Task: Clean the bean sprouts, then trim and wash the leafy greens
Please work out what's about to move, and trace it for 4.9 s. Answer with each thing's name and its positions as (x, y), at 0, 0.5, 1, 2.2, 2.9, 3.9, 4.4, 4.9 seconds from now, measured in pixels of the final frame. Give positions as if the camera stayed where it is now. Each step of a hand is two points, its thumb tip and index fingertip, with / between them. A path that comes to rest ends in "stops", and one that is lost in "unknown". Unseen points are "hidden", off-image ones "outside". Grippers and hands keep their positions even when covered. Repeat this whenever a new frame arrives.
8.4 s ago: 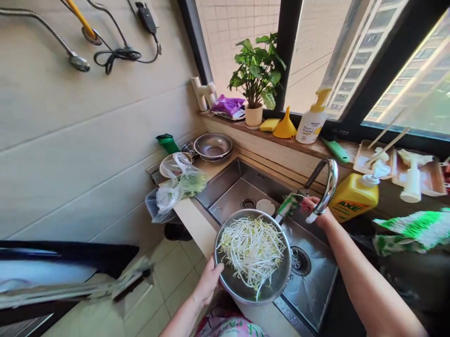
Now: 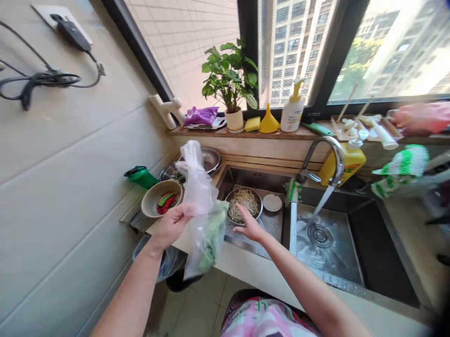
clear plastic bag: (201, 211) (315, 256) (337, 270) (437, 222) outside outside outside outside
bunch of leafy greens: (211, 236) (317, 284) (339, 278) outside outside outside outside hidden
left hand: (196, 213)/(199, 211) (299, 229)/(307, 233) (303, 261)/(298, 250) (385, 182)/(371, 178) outside unknown
right hand: (234, 230)/(237, 203) (383, 301)/(365, 292) (396, 311)/(394, 312) outside outside outside outside outside

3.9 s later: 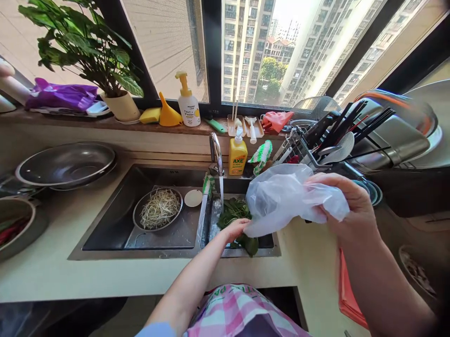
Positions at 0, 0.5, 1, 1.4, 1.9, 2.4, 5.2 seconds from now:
clear plastic bag: (288, 198) (295, 227) (278, 248) (262, 245) (271, 246) (268, 246) outside
bunch of leafy greens: (238, 221) (249, 207) (267, 202) (267, 199) (315, 202) (314, 220) hidden
right hand: (311, 199)/(311, 185) (336, 242)/(328, 234) (317, 272)/(304, 266) (292, 278)/(287, 283) (298, 283)/(294, 267) (270, 225)/(266, 221) outside

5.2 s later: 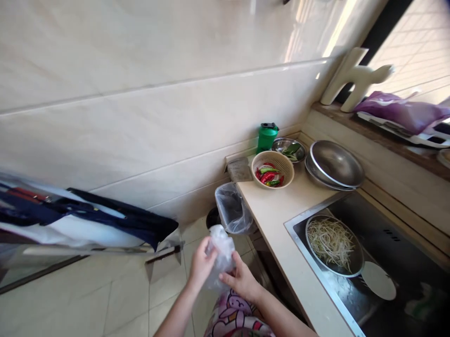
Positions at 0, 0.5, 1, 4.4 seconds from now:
clear plastic bag: (220, 253) (249, 148) (234, 153) hidden
small steel bowl: (289, 150) (289, 150) (289, 144) outside
handful of green stalks: (291, 151) (291, 151) (290, 147) outside
left hand: (215, 246)/(214, 237) (241, 152)/(242, 150) (247, 162)/(245, 159) outside
right hand: (223, 275)/(226, 254) (298, 170)/(297, 171) (296, 144)/(295, 147) outside

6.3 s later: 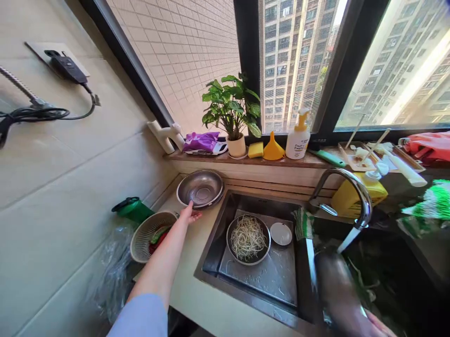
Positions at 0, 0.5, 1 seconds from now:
large steel mesh colander: (200, 188) (171, 195) (131, 205)

